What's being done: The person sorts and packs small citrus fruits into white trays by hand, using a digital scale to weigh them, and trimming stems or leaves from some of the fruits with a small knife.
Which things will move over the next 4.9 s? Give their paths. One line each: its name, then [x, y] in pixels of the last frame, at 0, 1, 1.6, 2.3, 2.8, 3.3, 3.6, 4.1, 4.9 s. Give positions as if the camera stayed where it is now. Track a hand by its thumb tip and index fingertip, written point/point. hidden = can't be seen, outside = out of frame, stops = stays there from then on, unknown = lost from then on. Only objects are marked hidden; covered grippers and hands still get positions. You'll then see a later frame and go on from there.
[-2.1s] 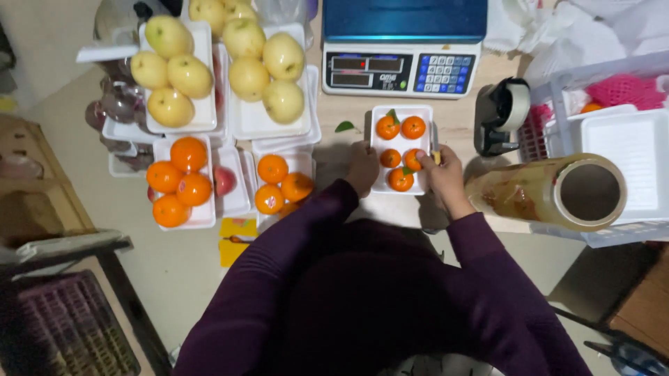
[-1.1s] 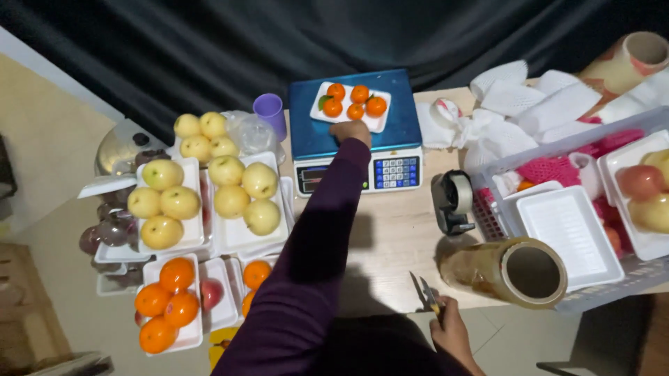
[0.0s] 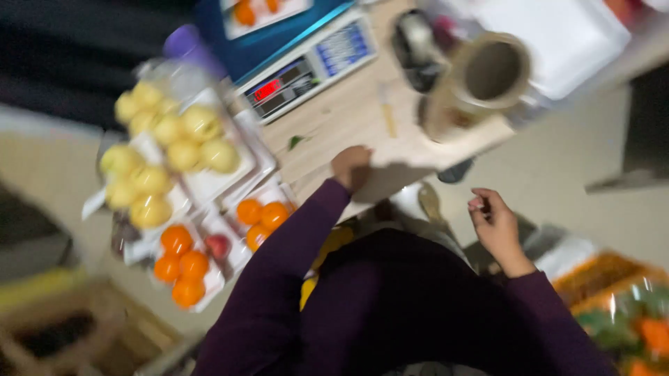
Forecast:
deep orange mandarin: hidden hidden [618, 335] [523, 292] [450, 227] [252, 83] hidden hidden [257, 2]
large stemmed mandarin: hidden hidden hidden hidden hidden [453, 223] [374, 160] [381, 148] [394, 155]
left hand: [370, 154]/[365, 152] [471, 302]/[483, 292] [537, 309]/[516, 294] [538, 264]/[544, 285] [456, 233]/[463, 213] [255, 61]/[252, 59] [265, 8]/outside [265, 4]/outside [254, 21]/outside
right hand: [472, 209]/[473, 193] [656, 359]/[667, 356] [595, 333]/[629, 335] [630, 319]/[662, 336] outside [457, 228]/[450, 211] [379, 165]/[369, 148] [385, 146]/[375, 135] [397, 154]/[387, 142]

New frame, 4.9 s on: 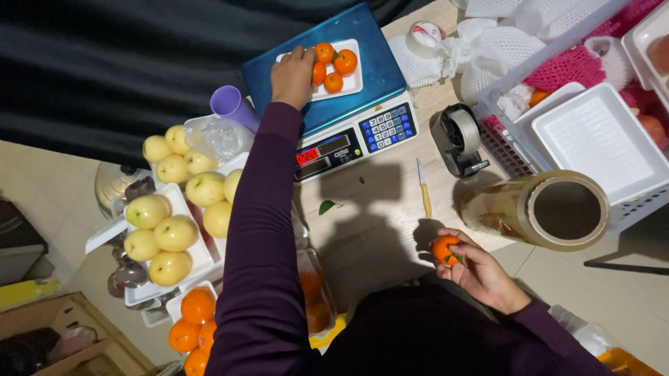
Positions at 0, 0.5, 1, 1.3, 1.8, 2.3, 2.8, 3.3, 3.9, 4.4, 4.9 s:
small knife with yellow handle: [423, 188] [423, 188] [423, 188] [423, 188] [423, 188] [423, 188] [423, 188] [423, 188] [423, 188] [410, 187] [429, 210]
large stemmed mandarin: [447, 250] [443, 252] [441, 250] [436, 256] [440, 265] [475, 261] [450, 255] [448, 247] [427, 216] [370, 210] [393, 208]
left hand: [310, 88]/[312, 61] [345, 82]/[353, 64] [441, 263]/[440, 242] [439, 256]/[432, 246] [438, 265]/[433, 255] [414, 225]/[427, 206] [422, 220]/[424, 211] [441, 242]/[442, 235] [428, 219]/[425, 213] [368, 196]/[373, 189] [397, 214]/[394, 182]
right hand: [452, 250]/[439, 233] [450, 260]/[436, 235] [448, 247]/[440, 247] [448, 246]/[434, 242] [444, 264]/[441, 249] [494, 259]/[472, 239] [458, 257]/[444, 236] [449, 248]/[445, 224] [437, 211]/[430, 191] [417, 201]/[418, 183] [440, 222]/[433, 204]

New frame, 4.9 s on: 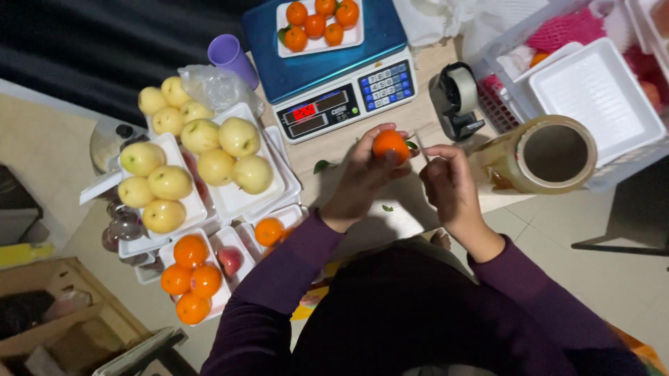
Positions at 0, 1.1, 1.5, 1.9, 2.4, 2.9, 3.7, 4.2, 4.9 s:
small knife with yellow handle: [425, 157] [435, 178] [439, 172] [441, 171] [429, 151] [408, 151] [384, 150] stops
larger mandarin with a leaf: [347, 14] [347, 14] [347, 14] [347, 14] [347, 14] [347, 14] [347, 14] [347, 14] outside
large stemmed mandarin: [390, 147] [411, 168] [418, 166] [416, 164] [361, 121] [344, 86] [348, 24] stops
left hand: [393, 149]/[393, 125] [422, 174]/[425, 144] [426, 171]/[426, 142] [418, 170]/[428, 143] [358, 114]/[359, 106] [360, 92]/[338, 72] [295, 35]/[284, 10] [299, 13]/outside [347, 3]/outside
right hand: [436, 168]/[430, 150] [438, 181]/[440, 159] [443, 168]/[442, 158] [442, 173]/[442, 151] [431, 155]/[428, 141] [375, 108]/[378, 91] [349, 36]/[359, 10] [345, 36]/[352, 10] [339, 42]/[354, 12]

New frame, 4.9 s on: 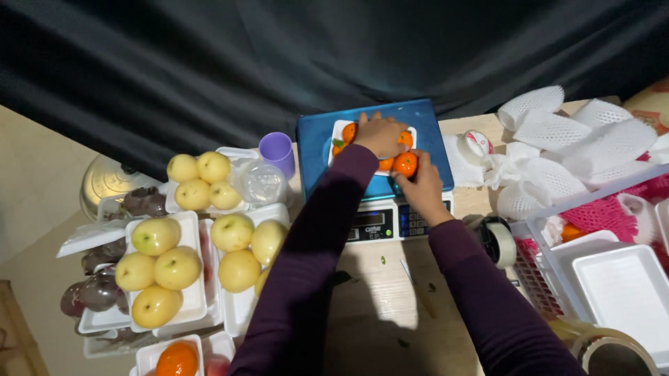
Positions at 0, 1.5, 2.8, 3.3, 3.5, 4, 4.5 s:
smallest mandarin: [385, 163] hidden [418, 155] [413, 162] [417, 161] [377, 138] [377, 138]
deep orange mandarin: hidden [371, 135] [363, 152] [366, 151] stops
large stemmed mandarin: [406, 164] [390, 160] [390, 160] [395, 157] [393, 151] stops
left hand: [407, 145]/[404, 129] [378, 149]/[368, 129] [363, 167]/[366, 134] [388, 165]/[391, 146] [384, 160]/[386, 129] [311, 117]/[301, 112] [315, 125]/[302, 137]
right hand: [391, 174]/[410, 152] [412, 150]/[412, 143] [416, 157]/[426, 148] [408, 169]/[415, 153] [415, 165]/[420, 150] [382, 147]/[383, 125] [442, 138]/[443, 127]

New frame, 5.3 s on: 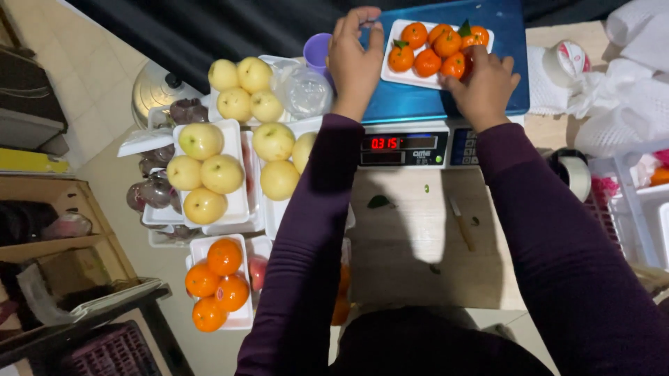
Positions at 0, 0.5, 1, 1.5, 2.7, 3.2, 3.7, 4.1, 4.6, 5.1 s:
smallest mandarin: [447, 43] [444, 48] [453, 167] [455, 250] outside outside hidden hidden hidden outside
left hand: [375, 30]/[378, 16] [384, 80]/[386, 76] [407, 73]/[395, 58] [431, 75]/[405, 59] outside unknown
right hand: [442, 79]/[469, 54] [450, 59]/[450, 33] [464, 141]/[460, 146] [451, 237]/[444, 227] outside outside outside outside outside outside

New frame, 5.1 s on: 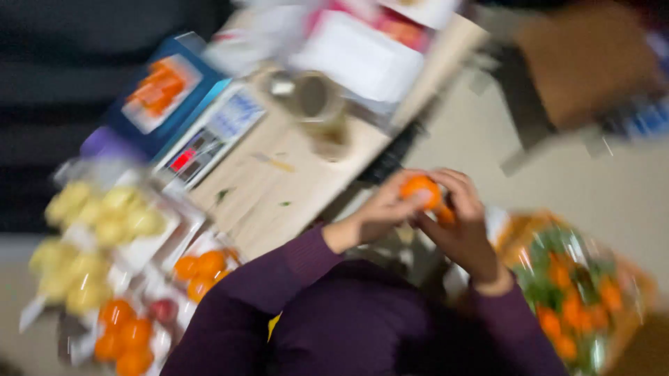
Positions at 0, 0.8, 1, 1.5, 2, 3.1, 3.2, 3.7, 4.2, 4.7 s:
plain mandarin: [144, 95] [144, 95] [129, 93] [91, 88] [92, 95] hidden hidden hidden [117, 32] [355, 177]
smallest mandarin: [444, 214] [243, 156] [190, 126] hidden hidden hidden hidden [168, 92] [202, 126] [442, 200]
round mandarin: [419, 192] [249, 140] [200, 112] [137, 83] [149, 96] [149, 96] [149, 96] [149, 96] hidden hidden
left hand: [425, 192]/[431, 178] [120, 82]/[114, 84] [151, 90]/[143, 90] [103, 88]/[91, 83] [108, 95]/[91, 91] [138, 89]/[133, 98] [146, 98]/[134, 96] [141, 105]/[133, 82] [128, 56]/[109, 18] [367, 195]/[385, 159]
right hand: [414, 210]/[433, 177] [223, 145]/[219, 122] [168, 114]/[172, 101] [122, 97]/[116, 76] [144, 56]/[135, 59] [145, 79]/[140, 81] [145, 78]/[141, 81] [158, 91]/[153, 94] [184, 131]/[184, 129] [423, 208]/[438, 191]

